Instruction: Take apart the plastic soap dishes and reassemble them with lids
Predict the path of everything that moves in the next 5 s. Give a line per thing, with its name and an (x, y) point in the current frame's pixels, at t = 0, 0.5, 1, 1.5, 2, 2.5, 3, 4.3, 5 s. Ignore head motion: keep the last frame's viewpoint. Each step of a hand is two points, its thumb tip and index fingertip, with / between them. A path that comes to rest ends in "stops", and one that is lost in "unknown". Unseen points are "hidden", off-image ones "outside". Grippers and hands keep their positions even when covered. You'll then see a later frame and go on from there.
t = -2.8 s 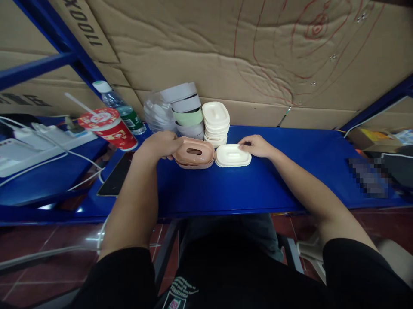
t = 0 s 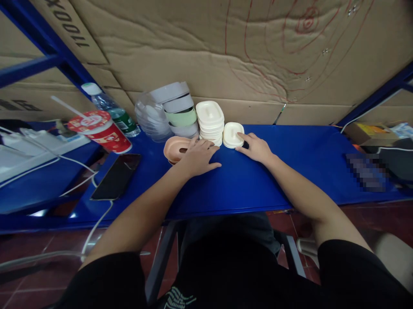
cream soap dish base: (234, 133) (233, 150) (230, 163) (232, 163) (239, 172) (239, 172) (239, 172) hidden hidden
pink slotted soap tray: (177, 149) (177, 149) (185, 149) (202, 149) (230, 147) (237, 157) (238, 160) (235, 165) (234, 164)
left hand: (220, 164)/(218, 149) (216, 161)/(215, 148) (203, 165)/(205, 143) unknown
right hand: (236, 149)/(238, 134) (243, 162)/(241, 153) (235, 181)/(239, 176) (232, 174)/(232, 165) (238, 142)/(228, 139) (238, 145)/(238, 148) (241, 146)/(243, 148) (237, 153)/(244, 157) (239, 151)/(246, 157)

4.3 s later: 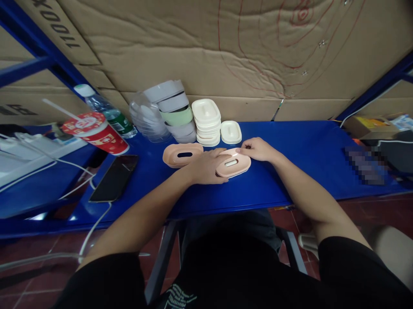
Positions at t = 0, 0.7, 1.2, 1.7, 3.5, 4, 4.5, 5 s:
clear plastic lid: hidden hidden hidden (146, 112) (192, 88) (230, 139) (230, 154) (229, 158)
left hand: (227, 181)/(234, 156) (223, 175)/(229, 157) (214, 154)/(214, 145) (161, 124)/(151, 111) (177, 131)/(176, 126) (212, 134)/(212, 147) (221, 152)/(217, 144) (223, 172)/(220, 149)
right hand: (235, 151)/(242, 155) (236, 149)/(244, 155) (236, 151)/(238, 153) (236, 151)/(237, 152) (238, 141)/(241, 122) (235, 158)/(239, 116) (237, 172)/(231, 141) (238, 174)/(230, 147)

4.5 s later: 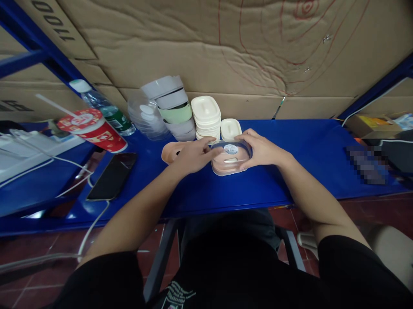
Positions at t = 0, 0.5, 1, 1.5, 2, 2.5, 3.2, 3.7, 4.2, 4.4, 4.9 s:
pink slotted soap tray: (230, 161) (230, 161) (229, 159) (228, 157) (227, 157) (227, 157) (229, 157) (256, 154) (312, 129) (315, 127) (319, 128)
clear plastic lid: (230, 153) (229, 156) (228, 155) (226, 154) (226, 154) (226, 154) (228, 154) (257, 151) (313, 127) (316, 124) (319, 124)
left hand: (221, 151)/(217, 142) (223, 171)/(220, 147) (220, 168)/(222, 146) (221, 166)/(222, 144) (218, 166)/(221, 144) (218, 165)/(221, 146) (216, 165)/(220, 145) (219, 162)/(221, 146) (219, 159)/(220, 147) (220, 160)/(221, 149) (221, 163)/(222, 152)
right hand: (238, 171)/(231, 140) (238, 173)/(230, 146) (238, 174)/(229, 142) (234, 172)/(226, 139) (232, 171)/(224, 137) (231, 173)/(220, 143) (234, 160)/(222, 143) (264, 153)/(252, 141) (305, 128)/(312, 123) (310, 132)/(315, 122) (246, 142)/(244, 129)

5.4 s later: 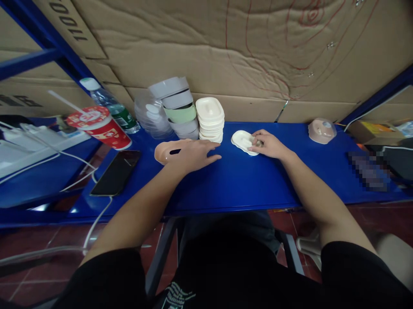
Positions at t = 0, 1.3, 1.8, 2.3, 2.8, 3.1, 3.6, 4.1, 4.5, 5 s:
cream soap dish base: (245, 142) (233, 160) (234, 164) (234, 164) (234, 164) (234, 164) hidden hidden hidden hidden
gray slotted soap tray: (168, 88) (147, 60) (239, 140) (236, 146) (234, 157) stops
left hand: (218, 155)/(218, 145) (165, 100)/(149, 98) (224, 142)/(220, 139) (226, 149)/(218, 133) (224, 155)/(220, 147) (221, 154)/(216, 149) (221, 151)/(217, 150) (218, 151)/(214, 152) (207, 143)/(200, 138) (201, 145)/(204, 140)
right hand: (248, 151)/(253, 147) (241, 165)/(234, 152) (243, 157)/(251, 113) (246, 167)/(240, 131) (247, 176)/(238, 145) (245, 172)/(234, 139) stops

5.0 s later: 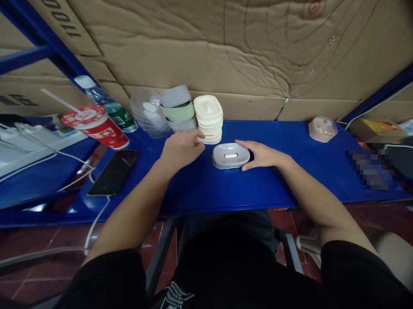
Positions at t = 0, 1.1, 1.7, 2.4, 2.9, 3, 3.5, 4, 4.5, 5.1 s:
pink slotted soap tray: hidden (231, 134) (240, 130) stops
clear plastic lid: (149, 107) (149, 107) (149, 107) (148, 106) (145, 108) (144, 107) (129, 52) (233, 145) (231, 152) (233, 151)
left hand: (198, 144)/(202, 139) (220, 144)/(214, 123) (214, 141)/(213, 136) (160, 121)/(160, 121) (160, 116)/(155, 115) (158, 116)/(153, 114) (154, 104)/(148, 107) (215, 130)/(214, 136) (222, 149)/(218, 148) (226, 153)/(222, 143)
right hand: (242, 172)/(233, 141) (241, 151)/(243, 120) (249, 138)/(252, 128) (248, 142)/(250, 129) (248, 142)/(250, 129) (248, 143)/(250, 129) (250, 135)/(260, 114) (238, 160)/(236, 125) (236, 169)/(231, 135) (239, 168)/(232, 133)

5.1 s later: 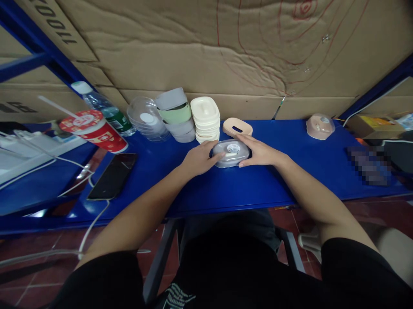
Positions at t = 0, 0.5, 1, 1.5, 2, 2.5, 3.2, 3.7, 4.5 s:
pink slotted soap tray: (237, 128) (237, 128) (237, 128) (237, 128) (237, 128) (236, 129) (237, 129) (247, 135) (223, 158)
gray slotted soap tray: (230, 155) (255, 154) (287, 133) (295, 127) stops
clear plastic lid: (230, 151) (255, 151) (288, 129) (296, 124) stops
cream soap dish base: (205, 109) (205, 109) (205, 109) (205, 109) (205, 110) (206, 107) (227, 161) (227, 160) (224, 171)
left hand: (224, 153)/(219, 144) (224, 156)/(221, 146) (222, 158)/(219, 148) (216, 150)/(215, 140) (208, 132)/(200, 114) (204, 130)/(204, 125) (219, 167)/(213, 160) (220, 174)/(218, 140) (217, 174)/(219, 146)
right hand: (238, 168)/(230, 133) (268, 159)/(258, 148) (291, 136)/(296, 127) (295, 129)/(304, 121) (237, 149)/(236, 131) (240, 148)/(238, 131) (242, 146)/(242, 134) (250, 144)/(255, 134) (231, 175)/(220, 149)

